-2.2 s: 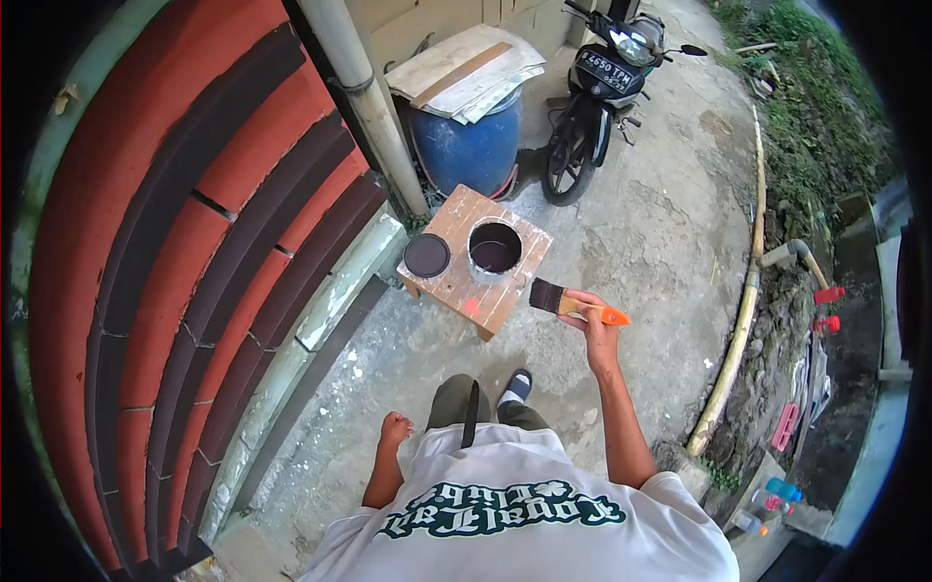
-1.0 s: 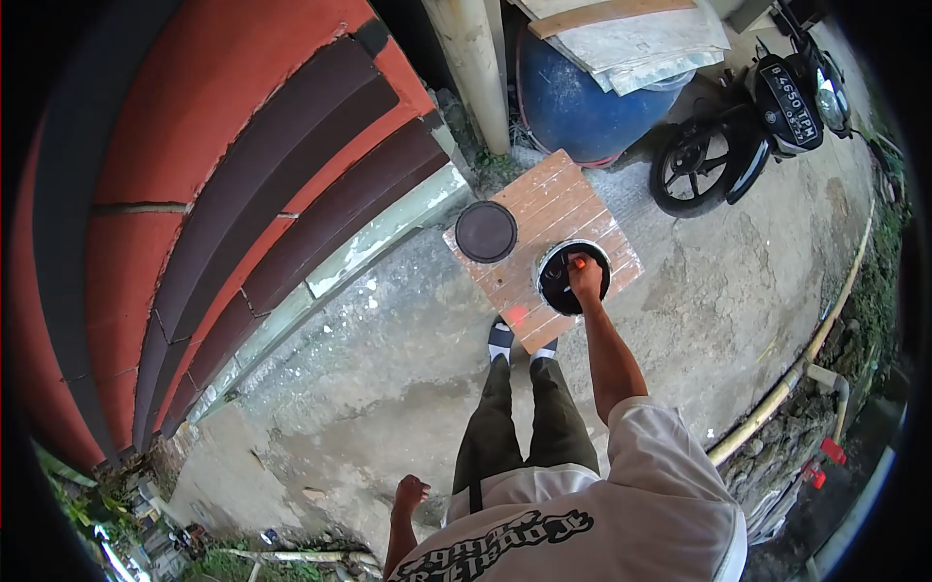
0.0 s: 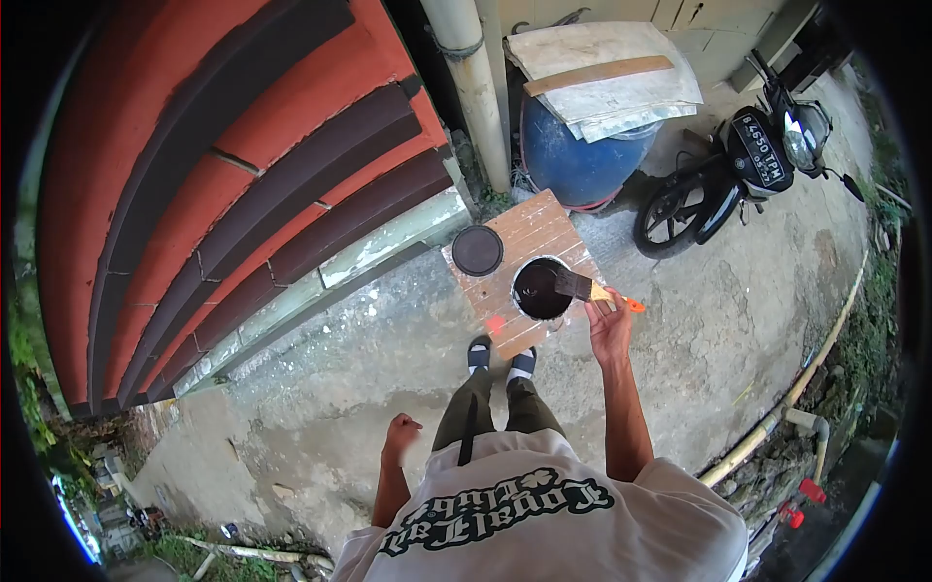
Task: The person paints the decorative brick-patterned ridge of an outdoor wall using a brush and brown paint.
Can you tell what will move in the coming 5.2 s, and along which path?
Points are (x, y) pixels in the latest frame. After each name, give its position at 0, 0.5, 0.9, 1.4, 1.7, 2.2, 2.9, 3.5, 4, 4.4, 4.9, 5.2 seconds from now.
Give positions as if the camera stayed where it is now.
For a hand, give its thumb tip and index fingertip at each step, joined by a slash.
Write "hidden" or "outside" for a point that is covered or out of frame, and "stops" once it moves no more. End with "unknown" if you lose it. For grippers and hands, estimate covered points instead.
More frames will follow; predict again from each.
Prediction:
paintbrush with orange-tipped handle: (599, 294) (520, 313) (295, 416) (215, 453) (199, 453) (175, 439) (177, 452) (179, 414) (185, 392) (193, 387) (191, 388) (208, 381)
left hand: (418, 425)/(414, 425) (402, 453)/(403, 452) (392, 500)/(394, 500) (397, 535)/(399, 533) (389, 530)/(391, 530) (314, 536)/(312, 536) (249, 519)/(248, 519) (244, 509)/(242, 509) (249, 499)/(253, 501) (252, 499)/(254, 500) stops
right hand: (618, 295)/(606, 288) (526, 308)/(529, 302) (293, 417)/(291, 404) (211, 454)/(209, 443) (195, 454)/(193, 445) (172, 440)/(171, 431) (174, 451)/(176, 449) (178, 415)/(177, 411) (185, 393)/(182, 391) (192, 385)/(190, 384) (191, 389)/(188, 388) (207, 378)/(204, 376)

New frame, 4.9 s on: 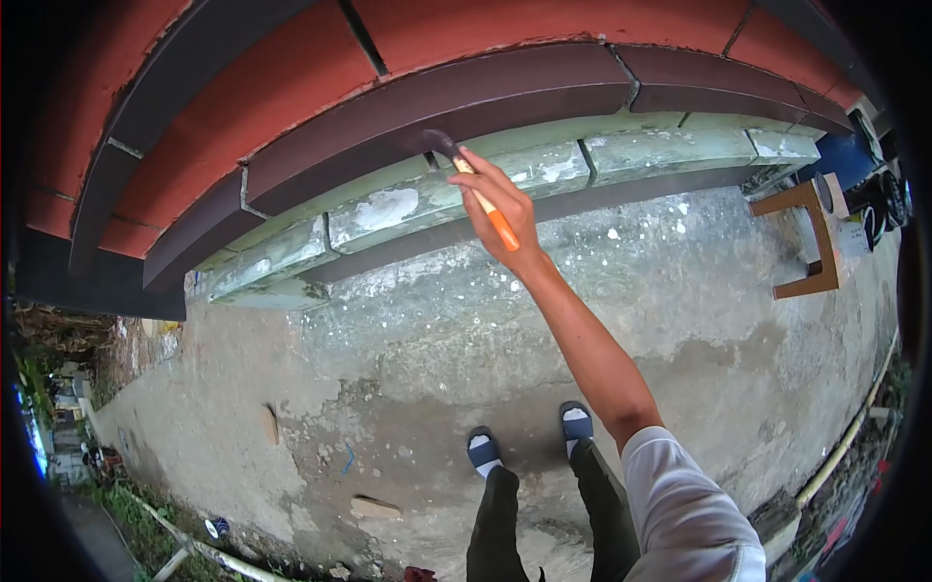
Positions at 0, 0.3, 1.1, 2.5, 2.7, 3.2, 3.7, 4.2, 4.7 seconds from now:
paintbrush with orange-tipped handle: (475, 186) (640, 170) (627, 157) (490, 172) (369, 205) (386, 211) (265, 265) (389, 205) (300, 238)
left hand: (425, 571)/(426, 572) (427, 570)/(425, 569) (447, 571)/(440, 563) (391, 574)/(390, 569) (381, 576)/(380, 571) (375, 572)/(372, 568) (372, 576)/(373, 571) (373, 577)/(374, 571) (358, 556)/(358, 552)
right hand: (468, 191)/(457, 179) (630, 163)/(628, 150) (617, 151)/(613, 139) (475, 170)/(465, 157) (362, 204)/(351, 196) (378, 211)/(366, 201) (261, 269)/(251, 265) (377, 197)/(367, 183) (298, 238)/(284, 230)

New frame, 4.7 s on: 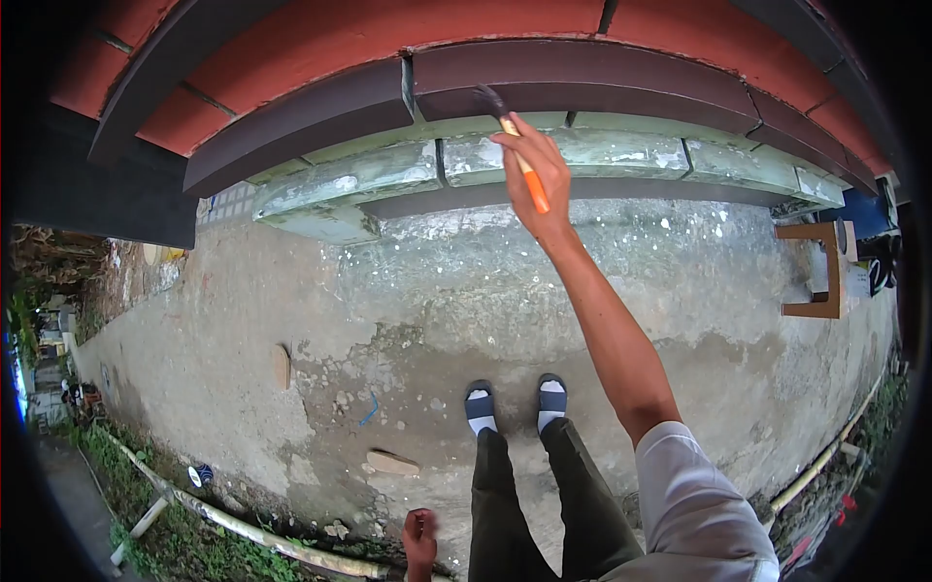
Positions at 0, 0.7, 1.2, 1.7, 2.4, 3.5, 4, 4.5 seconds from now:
paintbrush with orange-tipped handle: (518, 148) (463, 157) (443, 169) (625, 162) (620, 162) (440, 172) (421, 178) (467, 157)
left hand: (430, 517)/(429, 514) (420, 460)/(421, 459) (425, 451)/(429, 452) (446, 433)/(439, 447) (455, 442)/(445, 445) (436, 455)/(439, 442) (426, 458)/(428, 443) (424, 460)/(427, 446)
right hand: (511, 148)/(501, 134) (450, 159)/(437, 149) (436, 171)/(426, 160) (618, 153)/(615, 139) (613, 155)/(609, 142) (430, 179)/(418, 173) (420, 178)/(408, 176) (455, 155)/(445, 148)

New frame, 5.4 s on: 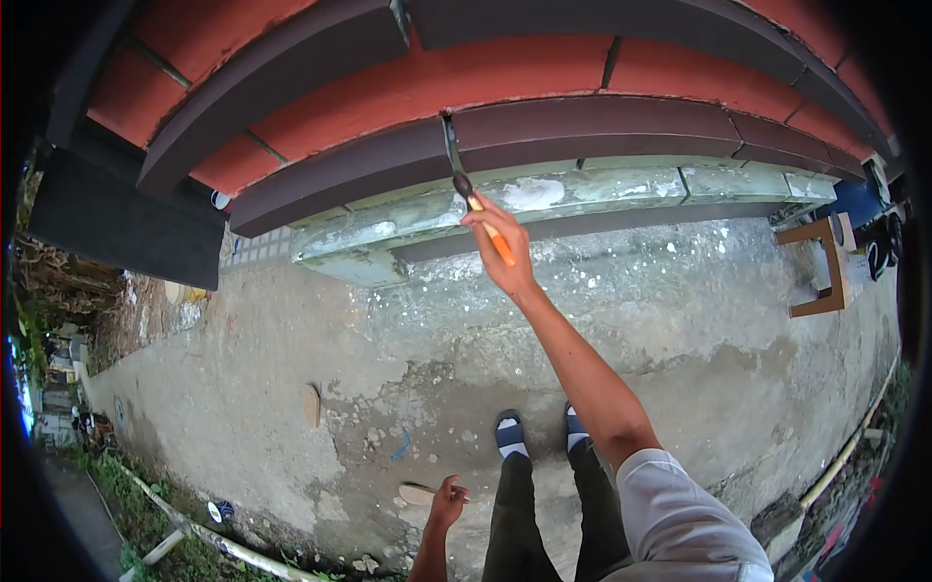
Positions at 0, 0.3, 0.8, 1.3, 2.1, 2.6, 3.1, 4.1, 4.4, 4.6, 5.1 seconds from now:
paintbrush with orange-tipped handle: (485, 220) (633, 368) (812, 496) (851, 497) hidden hidden hidden (901, 265) (872, 264) (867, 263) (874, 266)
left hand: (461, 490)/(458, 477) (474, 503)/(478, 495) (642, 467)/(650, 455) (769, 472)/(766, 456) (879, 366)/(877, 362) (901, 324)/(900, 320) (890, 317)/(888, 315) (869, 269)/(866, 271) (875, 308)/(871, 312) (880, 326)/(875, 331) (879, 327)/(874, 332)
right hand: (479, 225)/(469, 221) (623, 374)/(618, 369) (810, 498)/(805, 496) (849, 499)/(851, 493) unknown

